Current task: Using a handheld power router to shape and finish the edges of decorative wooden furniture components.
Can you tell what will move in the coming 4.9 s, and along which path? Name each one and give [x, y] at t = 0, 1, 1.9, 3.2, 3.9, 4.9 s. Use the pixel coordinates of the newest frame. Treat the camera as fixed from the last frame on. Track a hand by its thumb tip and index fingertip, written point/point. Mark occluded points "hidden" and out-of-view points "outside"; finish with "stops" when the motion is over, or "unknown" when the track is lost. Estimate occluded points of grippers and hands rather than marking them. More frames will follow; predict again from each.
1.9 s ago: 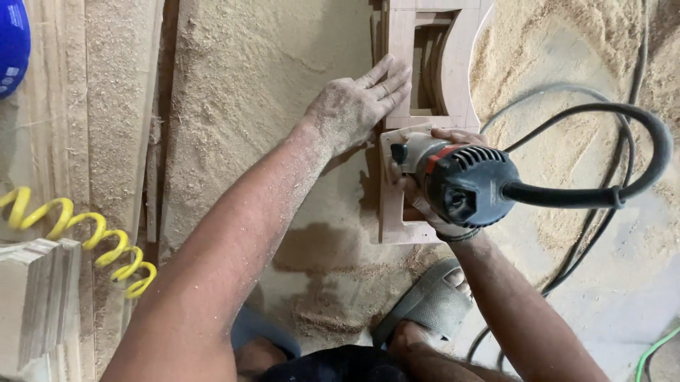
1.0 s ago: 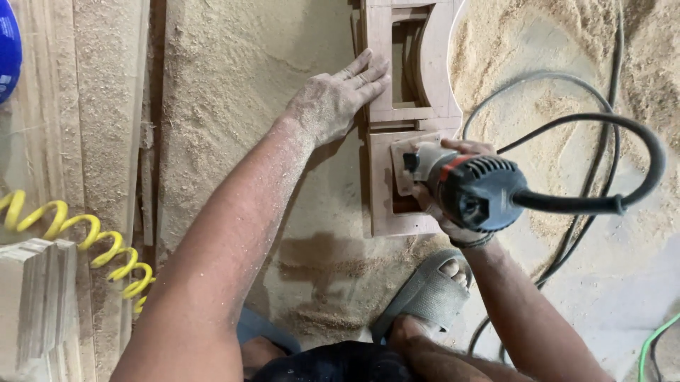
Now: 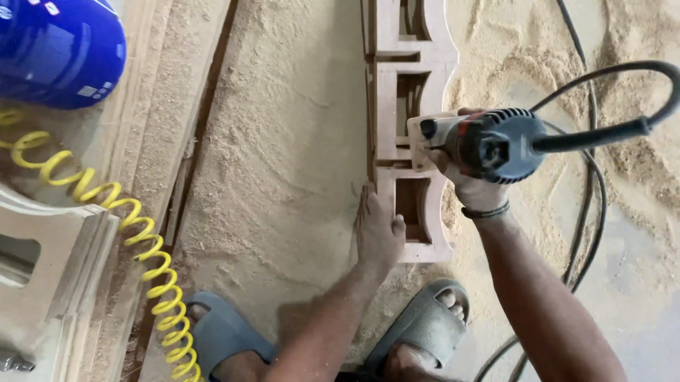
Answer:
corded handheld trim router: [484, 143] [440, 143] [437, 73] [467, 33] [461, 113] [446, 144]
left hand: [403, 217]/[372, 186] [394, 206]/[370, 167] stops
right hand: [426, 152]/[461, 119] [394, 154]/[427, 113] [392, 85]/[420, 51] [418, 49]/[444, 32] [416, 126]/[448, 92] [398, 153]/[432, 114]

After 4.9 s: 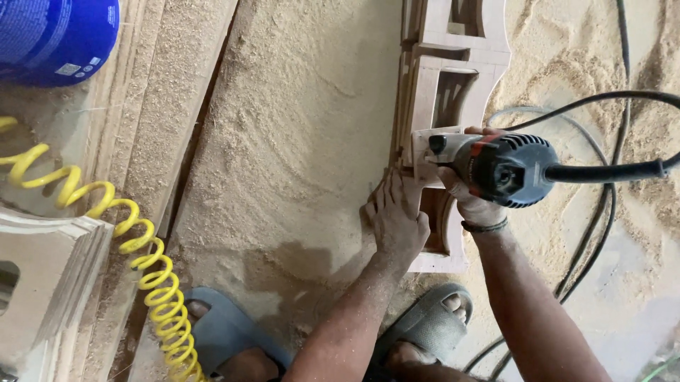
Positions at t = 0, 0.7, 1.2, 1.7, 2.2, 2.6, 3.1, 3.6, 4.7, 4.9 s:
corded handheld trim router: [493, 167] [496, 108] [508, 45] [547, 47] [526, 79] [507, 154] [607, 50] outside outside outside
left hand: [417, 219]/[397, 172] [414, 220]/[395, 174] [415, 219]/[396, 173] [413, 217]/[397, 173] [414, 218]/[395, 173] [415, 221]/[394, 174] [465, 196]/[421, 143] [475, 175]/[426, 120] [480, 173]/[426, 122] [480, 171]/[427, 120]
right hand: [434, 167]/[481, 131] [435, 106]/[473, 72] [441, 59]/[490, 31] [506, 59]/[540, 33] [464, 102]/[497, 77] [454, 157]/[489, 132] [507, 80]/[554, 45] [488, 12]/outside [463, 1]/outside outside

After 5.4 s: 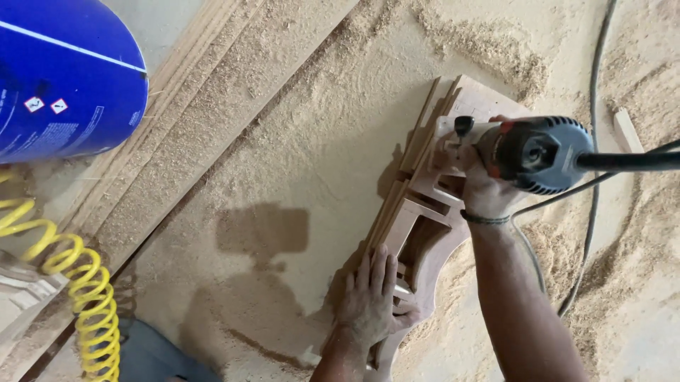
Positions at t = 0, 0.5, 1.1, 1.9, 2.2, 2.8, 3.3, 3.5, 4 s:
corded handheld trim router: [523, 151] [546, 112] [578, 127] [551, 176] [534, 210] [524, 225] [495, 212] [498, 208] [538, 131]
right hand: [470, 144]/[509, 125] [493, 105]/[523, 100] [517, 125]/[547, 113] [489, 172]/[532, 146] [480, 202]/[526, 176] [469, 214]/[519, 189] [444, 202]/[488, 177] [445, 197]/[494, 171] [481, 130]/[493, 128]

